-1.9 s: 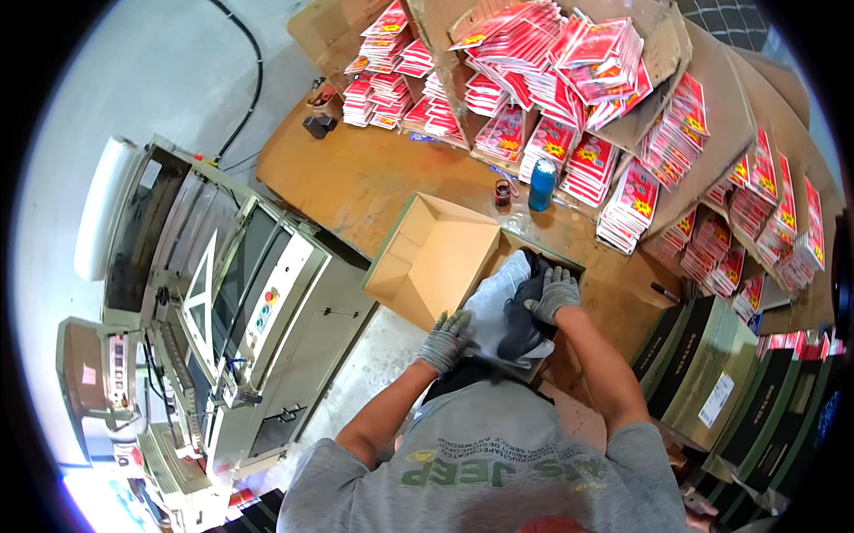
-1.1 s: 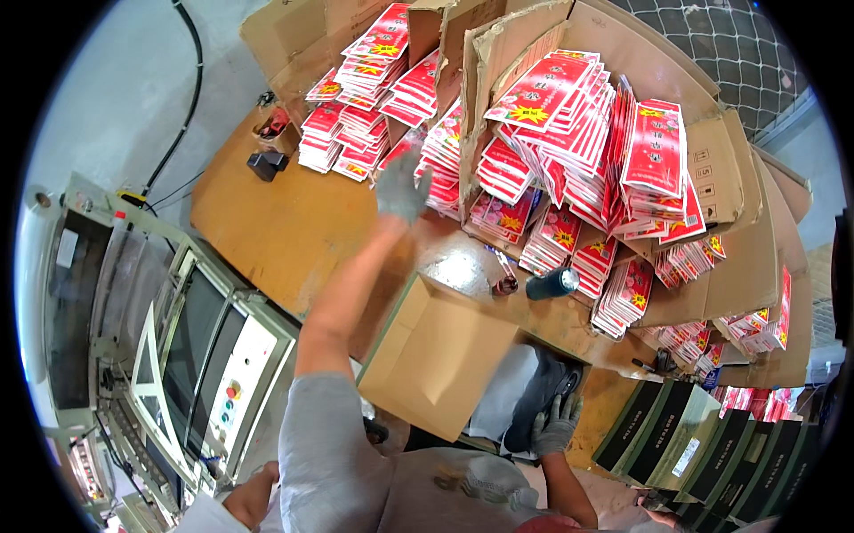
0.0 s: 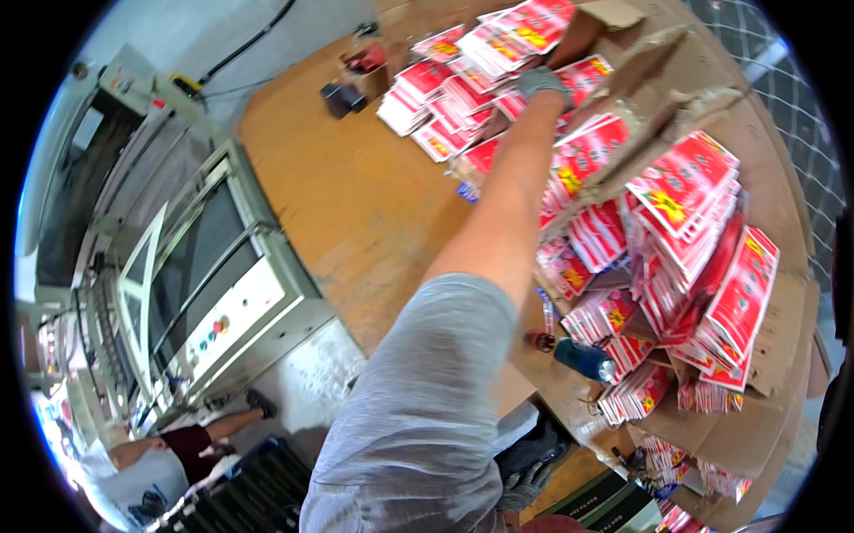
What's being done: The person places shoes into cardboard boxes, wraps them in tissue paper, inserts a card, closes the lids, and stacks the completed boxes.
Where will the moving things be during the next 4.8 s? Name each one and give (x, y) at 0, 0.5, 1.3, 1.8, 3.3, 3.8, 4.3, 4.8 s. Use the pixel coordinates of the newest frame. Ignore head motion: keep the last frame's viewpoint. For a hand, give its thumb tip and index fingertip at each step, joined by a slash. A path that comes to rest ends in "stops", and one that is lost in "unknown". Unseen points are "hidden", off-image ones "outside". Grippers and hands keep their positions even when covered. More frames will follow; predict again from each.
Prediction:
olive green shoebox with white label: (527, 420) (527, 420) (527, 420) (527, 420) (508, 440) (520, 458) (516, 440) (513, 450)
red printed card packet: (563, 85) (556, 83) (469, 381) (556, 477) hidden hidden hidden hidden
left hand: (570, 100)/(544, 73) (536, 82)/(529, 76) (416, 400)/(409, 390) (402, 453)/(408, 450) (458, 470)/(452, 454) (528, 417)/(534, 394) (469, 431)/(462, 416) (531, 330)/(524, 313)
right hand: (515, 473)/(541, 462) (517, 472)/(544, 460) (488, 432)/(495, 407) (555, 485)/(570, 472) (540, 454)/(546, 444) (506, 501)/(508, 496) (528, 485)/(539, 479) (526, 498)/(542, 494)

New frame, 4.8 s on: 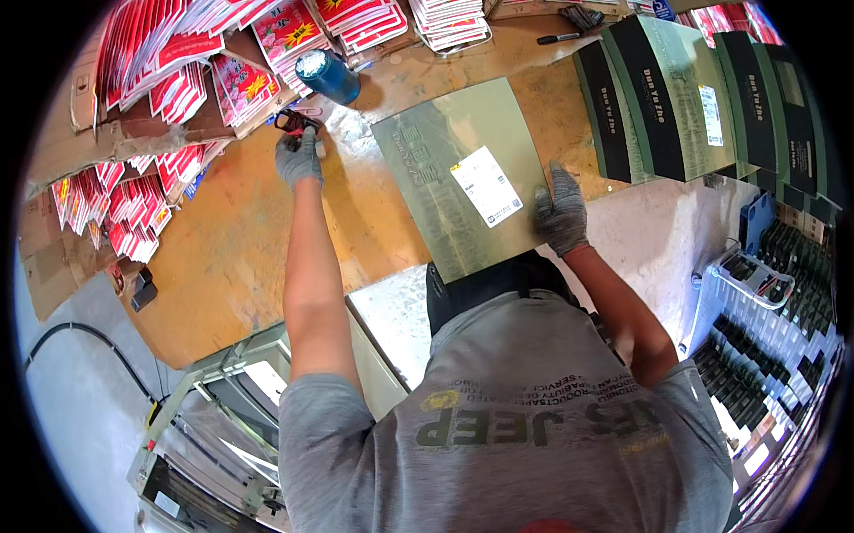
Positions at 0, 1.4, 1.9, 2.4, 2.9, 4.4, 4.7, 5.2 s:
olive green shoebox with white label: (464, 177) (456, 176) (459, 179) (456, 178) (461, 180) (668, 468) (627, 451) (610, 448)
small red tape dispenser: (295, 123) (448, 154) (254, 145) (250, 139) stops
left hand: (312, 129)/(296, 134) (421, 175)/(447, 177) (276, 137)/(257, 130) (291, 160)/(262, 158) (409, 227)/(426, 202) (663, 417)/(669, 401) (653, 409)/(662, 383) (650, 414)/(642, 407)
right hand: (537, 189)/(548, 164) (439, 174)/(456, 141) (551, 198)/(563, 180) (545, 192)/(542, 189) (532, 200)/(518, 181) (622, 481)/(620, 478) (599, 461)/(594, 462) (583, 443)/(570, 450)

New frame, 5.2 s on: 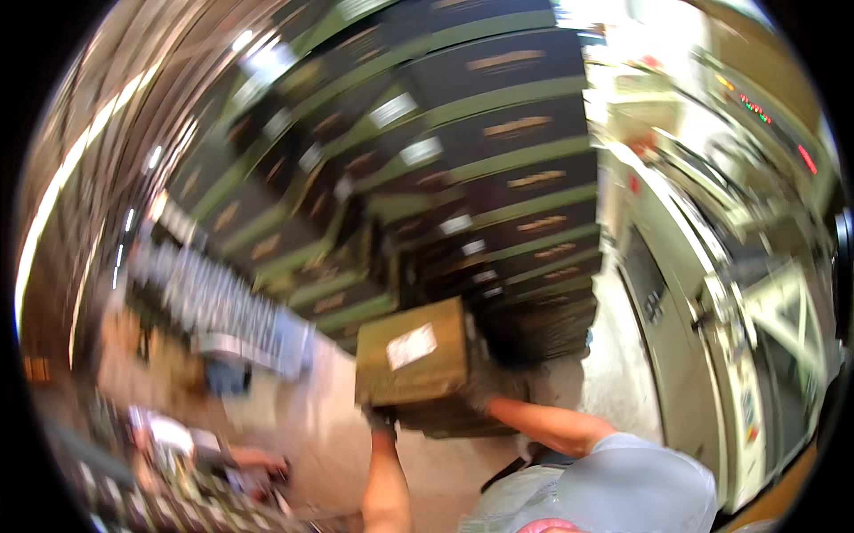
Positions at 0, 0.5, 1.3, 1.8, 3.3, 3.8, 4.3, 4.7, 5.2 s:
left hand: (363, 394)/(374, 382) (427, 504)/(408, 515) outside outside outside outside outside outside outside
right hand: (455, 381)/(472, 347) (485, 415)/(490, 375) outside/(389, 518) outside outside outside outside outside outside

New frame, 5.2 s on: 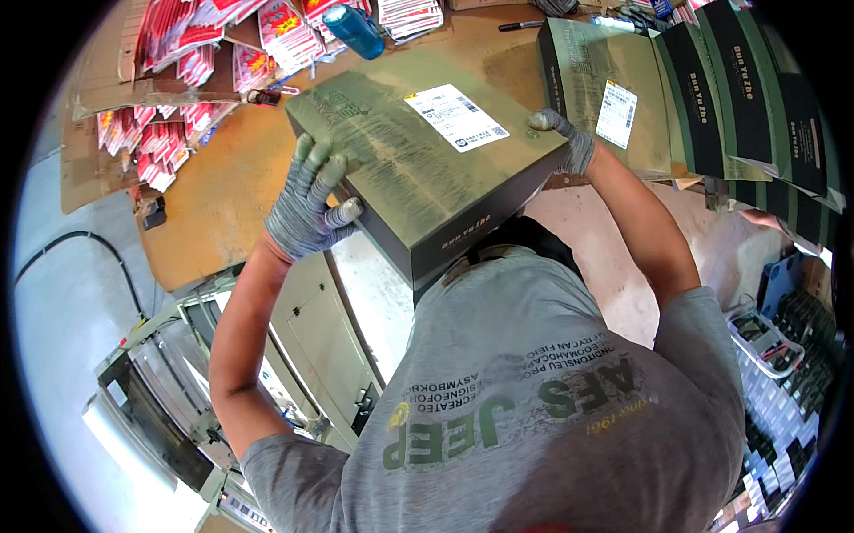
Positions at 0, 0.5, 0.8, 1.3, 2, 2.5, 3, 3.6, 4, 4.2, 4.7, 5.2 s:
olive green shoebox with white label: (427, 160) (395, 164) (366, 188) (381, 179) stops
black sneaker: hidden (418, 138) (418, 138) (446, 150) (476, 41) (508, 114) (500, 136) stops
black sneaker with brown tag: hidden hidden hidden hidden hidden hidden (402, 174) (408, 160) (401, 153) (355, 191) (359, 158) (345, 166)
white patterned tissue paper: hidden (397, 167) (397, 167) (397, 167) (397, 167) (421, 158) (347, 210) (314, 223) (303, 212) stops
left hand: (364, 226)/(371, 200) (329, 159)/(274, 113) (230, 225)/(236, 224) (430, 180)/(391, 136) (428, 173)/(393, 134) (467, 181)/(448, 153) (286, 279)/(285, 275) (392, 199)/(359, 194) (372, 170)/(348, 177) (326, 188)/(320, 172) (355, 185)/(326, 169) (333, 169)/(327, 157)
right hand: (531, 116)/(498, 129) (516, 113)/(467, 115) (473, 139)/(483, 124) (435, 128)/(413, 114) (531, 107)/(551, 89) (511, 167)/(522, 152) (501, 187)/(500, 160) (432, 154)/(425, 157) (428, 131)/(427, 116) (409, 186)/(392, 150) (427, 116)/(420, 142) (403, 136)/(402, 129)

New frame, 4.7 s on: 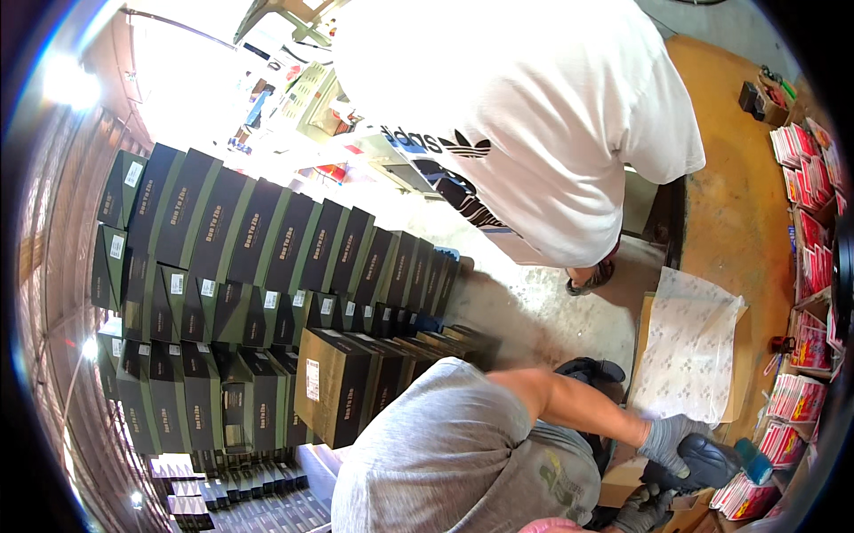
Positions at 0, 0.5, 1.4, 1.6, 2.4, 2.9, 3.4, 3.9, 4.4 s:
black sneaker: (626, 532) (626, 532) (626, 532) (626, 532) (626, 532) (626, 532) (632, 516) (620, 509) outside
black sneaker with brown tag: (694, 464) (698, 447) hidden hidden hidden hidden (682, 490) (689, 473) outside
left hand: (683, 476)/(710, 438) (705, 449)/(716, 428) unknown
right hand: (674, 496)/(667, 481) (678, 485)/(683, 476) outside outside unknown

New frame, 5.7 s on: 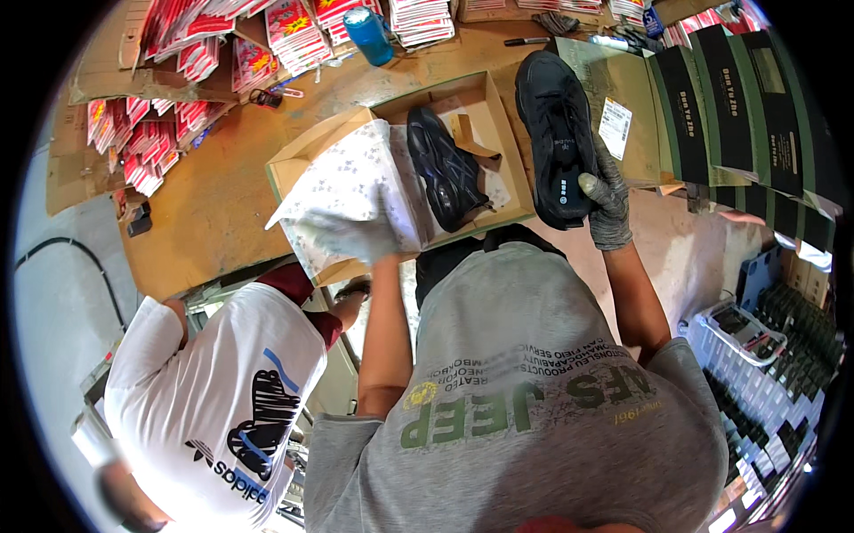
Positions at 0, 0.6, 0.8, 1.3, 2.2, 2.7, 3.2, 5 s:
olive green shoebox with white label: (407, 173) (407, 173) (407, 173) (407, 173) (407, 173) (407, 173) (407, 173) (450, 161)
black sneaker: (556, 137) (481, 96) (516, 148) (493, 159) (505, 132) (505, 132) (505, 132) hidden
white patterned tissue paper: (344, 193) (461, 166) (450, 167) (447, 172) (447, 172) (447, 172) (447, 172) hidden
left hand: (377, 193)/(319, 219) (464, 179)/(442, 151) (445, 177)/(389, 141) (456, 185)/(404, 150) (446, 174)/(401, 135) (450, 158)/(416, 126) (453, 150)/(414, 126) (419, 212)/(406, 211)
right hand: (584, 178)/(587, 133) (512, 112)/(496, 54) (460, 135)/(485, 113) (482, 181)/(497, 132) (497, 187)/(507, 149) outside outside (503, 152)/(507, 137)

